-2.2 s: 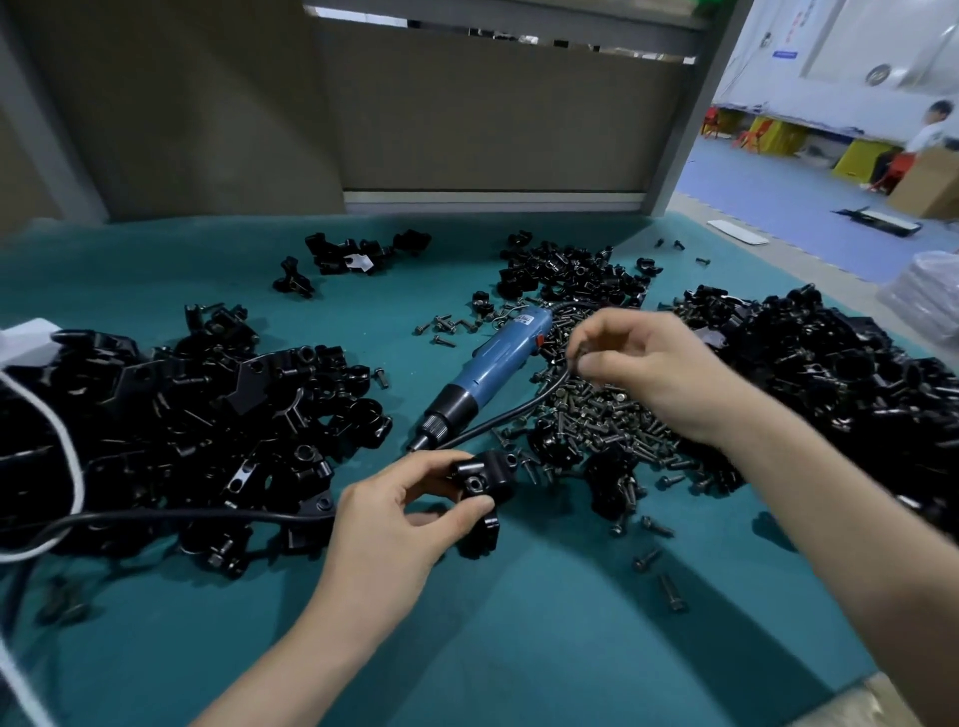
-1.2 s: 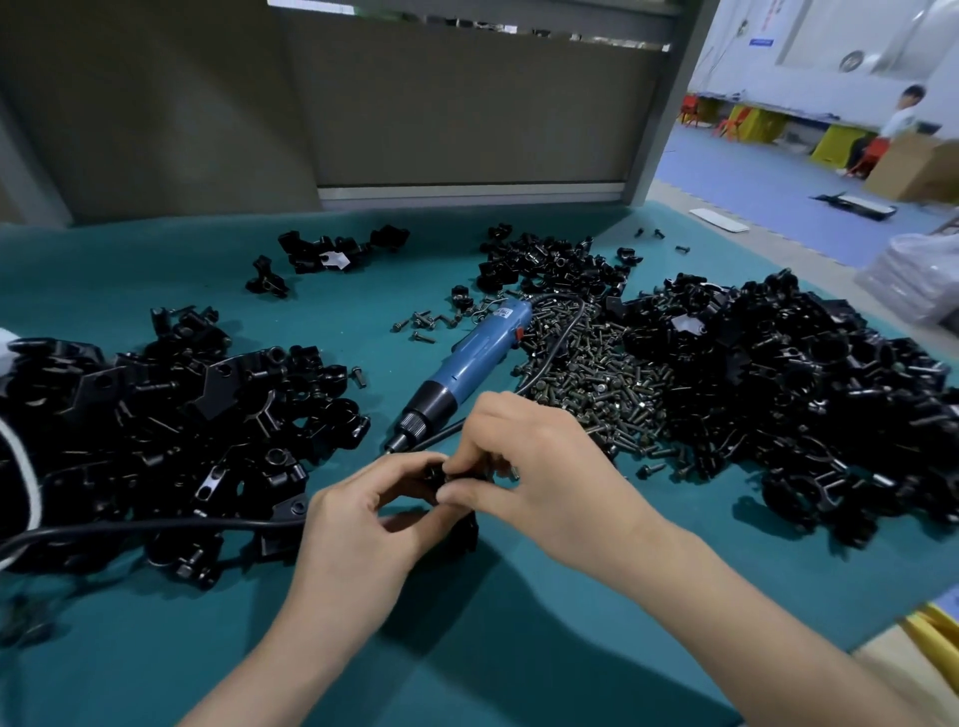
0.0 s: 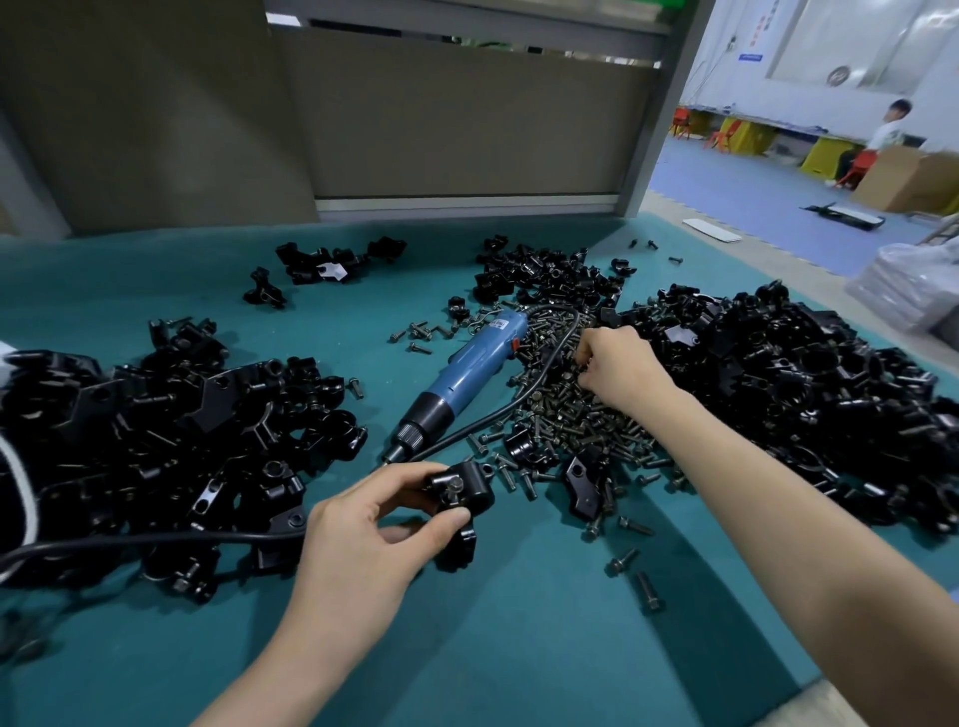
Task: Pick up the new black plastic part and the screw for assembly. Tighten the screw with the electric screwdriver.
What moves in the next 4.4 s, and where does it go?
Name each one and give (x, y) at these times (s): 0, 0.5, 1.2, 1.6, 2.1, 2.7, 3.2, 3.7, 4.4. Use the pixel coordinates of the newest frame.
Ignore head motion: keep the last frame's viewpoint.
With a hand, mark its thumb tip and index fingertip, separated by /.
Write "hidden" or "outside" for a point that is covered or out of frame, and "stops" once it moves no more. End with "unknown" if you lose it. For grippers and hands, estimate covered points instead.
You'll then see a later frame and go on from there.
blue electric screwdriver: (460, 382) (460, 382) (460, 382) (460, 382) (460, 382) (456, 337) (490, 253) (480, 222) (469, 216)
black plastic clamp bracket: (457, 505) (458, 503) (457, 497) (444, 480) (382, 469) (353, 470) (331, 447) (313, 446) (318, 450)
metal screw: (454, 490) (451, 488) (448, 485) (430, 455) hidden hidden hidden hidden hidden
metal screw: (578, 361) (484, 439) (474, 460) (476, 455) (425, 446) (397, 447) hidden hidden hidden
left hand: (467, 518)/(462, 471) (465, 514)/(461, 468) (464, 515)/(456, 465) (469, 495)/(449, 432) (414, 458)/(410, 456) (404, 462)/(382, 449) (368, 435)/(342, 435) (355, 432)/(337, 437) (360, 434)/(335, 439)
right hand: (590, 373)/(582, 360) (489, 445)/(472, 431) (472, 455)/(459, 471) (469, 445)/(450, 457) (424, 379)/(423, 431) (437, 310)/(462, 332) (504, 173)/(468, 197) (448, 177)/(460, 184) (435, 171)/(448, 178)

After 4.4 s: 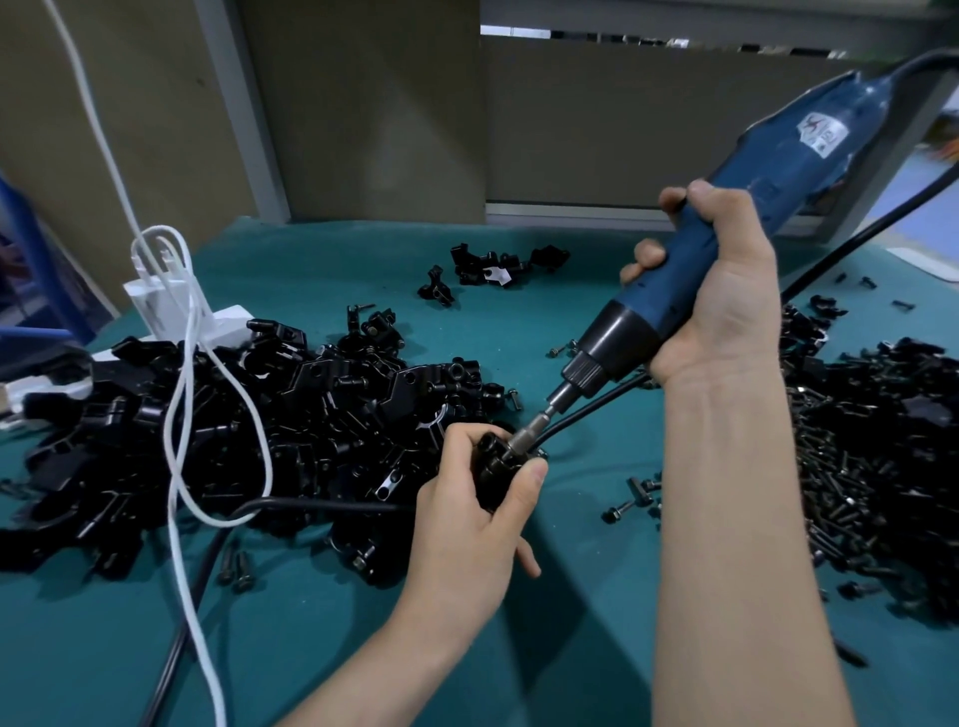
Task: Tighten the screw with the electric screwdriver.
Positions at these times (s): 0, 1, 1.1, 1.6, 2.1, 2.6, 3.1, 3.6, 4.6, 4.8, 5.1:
blue electric screwdriver: (710, 247) (675, 234) (676, 235) (760, 225) (781, 239) (766, 237) (751, 246) (740, 246) (771, 245) (745, 283) (746, 343)
black plastic clamp bracket: (496, 468) (486, 469) (486, 469) (517, 469) (513, 471) (519, 480) (518, 481) (516, 482) (559, 543) (548, 552) (524, 494)
left hand: (538, 460)/(515, 461) (524, 457)/(504, 464) (523, 455)/(505, 461) (555, 464)/(535, 467) (537, 459)/(533, 445) (542, 469)/(539, 464) (533, 465)/(532, 463) (531, 466)/(530, 462) (576, 476)/(588, 499) (577, 497)/(585, 530) (540, 514)/(561, 470)
right hand: (673, 193)/(686, 202) (621, 195)/(625, 194) (629, 195)/(627, 196) (727, 179)/(718, 157) (765, 189)/(765, 180) (723, 200)/(719, 193) (705, 210)/(705, 201) (691, 212)/(689, 203) (772, 191)/(712, 162) (755, 234)/(702, 202) (756, 284)/(718, 262)

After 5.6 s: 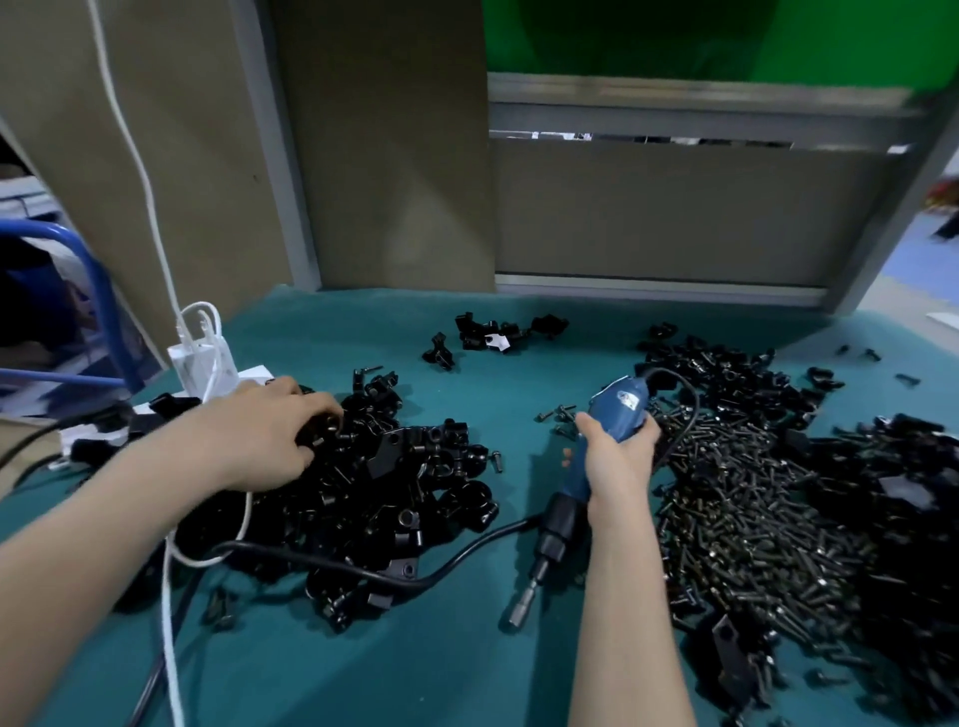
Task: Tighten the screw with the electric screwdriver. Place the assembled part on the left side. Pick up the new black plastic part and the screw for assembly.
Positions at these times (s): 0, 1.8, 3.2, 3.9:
black plastic clamp bracket: (437, 352) (644, 335) (479, 555) (481, 555)
small black plastic clamp piece: hidden (671, 431) (580, 542) (655, 559)
left hand: (316, 444)/(348, 405) (660, 333)/(650, 343) (524, 589)/(485, 467) (519, 571)/(515, 531)
right hand: (579, 415)/(631, 407) (660, 394)/(674, 379) (579, 526)/(557, 507) (634, 512)/(624, 504)

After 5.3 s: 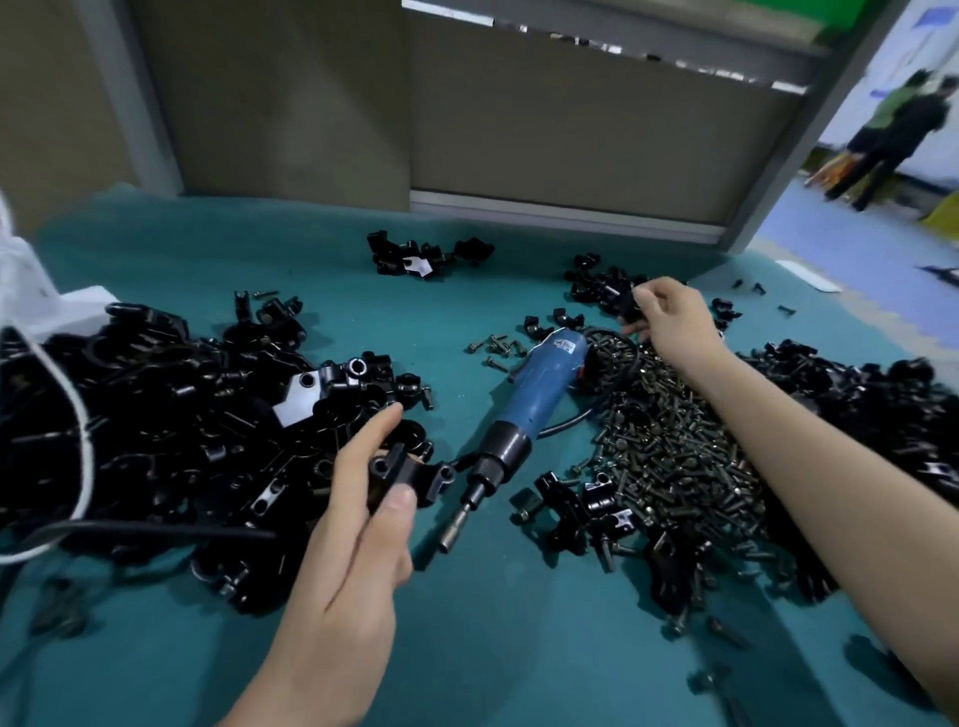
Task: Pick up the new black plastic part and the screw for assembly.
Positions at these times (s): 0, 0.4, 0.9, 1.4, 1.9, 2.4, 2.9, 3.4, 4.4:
black plastic clamp bracket: (408, 478) (494, 515) (486, 567) (529, 599) (535, 601) (538, 611) (540, 608) (533, 614) (540, 609)
black plastic clamp cap: (629, 304) (518, 489) (503, 535) (531, 569) (536, 574) (547, 583) (549, 581) (540, 585) (550, 583)
metal screw: hidden hidden hidden hidden hidden (720, 529) (734, 501) (513, 582) (525, 590)
left hand: (406, 495)/(404, 404) (495, 552)/(503, 479) (525, 570)/(521, 510) (535, 638)/(537, 584) (552, 644)/(541, 558) (544, 647)/(546, 563) (543, 638)/(547, 564) (557, 632)/(550, 571) (547, 643)/(553, 574)
right hand: (642, 291)/(629, 303) (558, 491)/(522, 462) (511, 575)/(508, 523) (544, 604)/(530, 534) (556, 603)/(540, 540) (735, 536)/(724, 530) (731, 498)/(741, 493) (521, 570)/(516, 554) (668, 461)/(644, 441)

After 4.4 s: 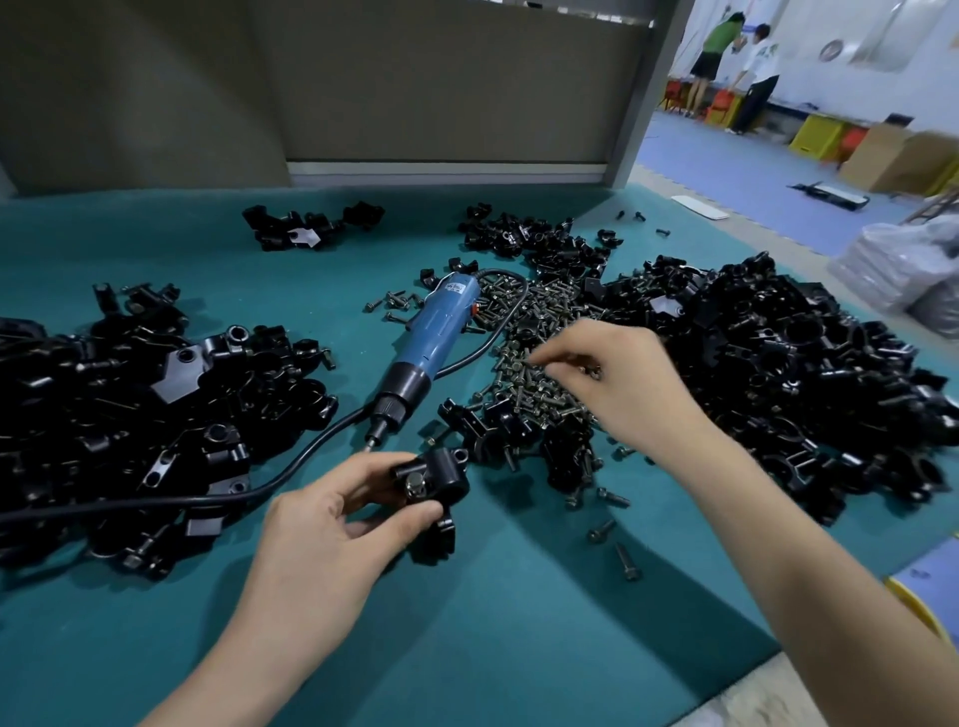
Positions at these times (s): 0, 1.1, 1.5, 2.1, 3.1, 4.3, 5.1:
metal screw: hidden hidden (539, 384) (514, 387) hidden hidden hidden
metal screw: hidden hidden hidden hidden hidden (515, 309) (460, 440)
right hand: (545, 366)/(523, 353) (503, 448)/(492, 426) (537, 385)/(523, 372) (520, 393)/(508, 368) (572, 327)/(560, 322) (523, 306)/(524, 297) (472, 434)/(462, 425)

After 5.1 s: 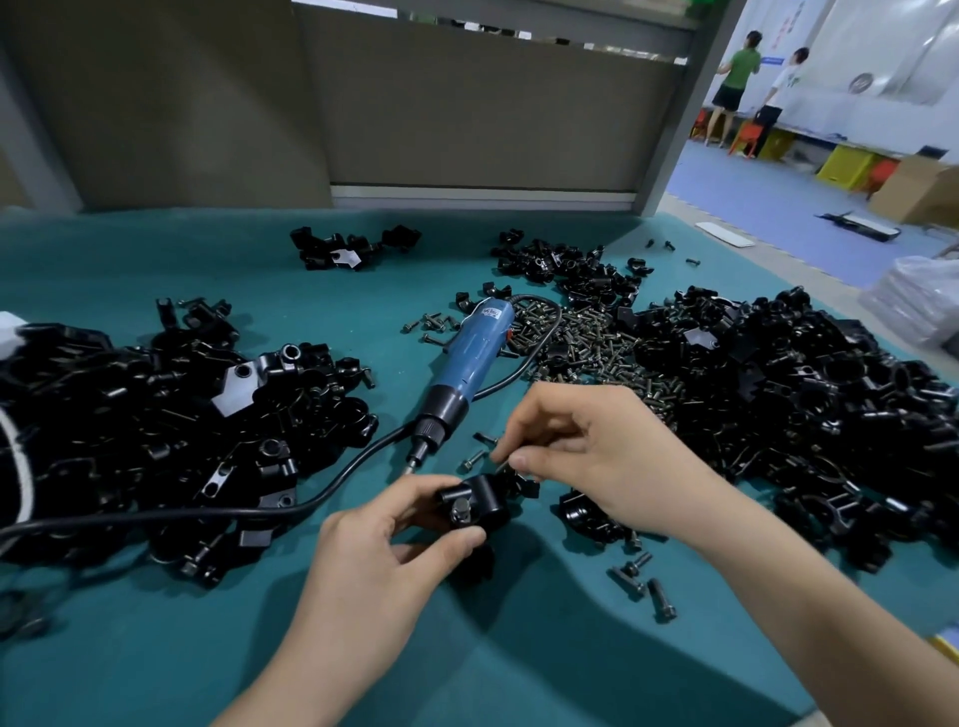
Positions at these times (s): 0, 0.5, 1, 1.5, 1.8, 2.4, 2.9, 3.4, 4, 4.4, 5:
black plastic clamp bracket: (475, 519) (470, 519) (474, 519) (471, 505) (407, 505) (381, 484) (401, 492) (405, 502) (419, 510) (415, 515) (407, 502)
black plastic clamp cap: (482, 499) (479, 500) (482, 502) (481, 492) (423, 490) (393, 469) (408, 479) (409, 492) (427, 496) (422, 500) (413, 492)
metal screw: (462, 511) (461, 510) (463, 512) (460, 492) (404, 506) hidden hidden hidden hidden hidden hidden
metal screw: (502, 466) (507, 473) (506, 480) (507, 469) (451, 464) (434, 450) hidden hidden hidden hidden hidden
left hand: (483, 542)/(481, 489) (482, 538)/(479, 496) (475, 542)/(479, 493) (488, 524)/(476, 459) (478, 510)/(455, 451) (398, 466)/(417, 456) (435, 480)/(431, 479) (463, 491)/(436, 495) (478, 516)/(456, 502) (479, 524)/(457, 481) (456, 498)/(432, 489)
right hand: (513, 460)/(505, 452) (506, 463)/(500, 458) (499, 458)/(458, 449) (493, 455)/(480, 487) (431, 444)/(417, 471) (424, 441)/(425, 451) (442, 456)/(447, 467) (427, 486)/(411, 480) (444, 489)/(435, 489) (423, 490)/(425, 486) (417, 466)/(425, 469)

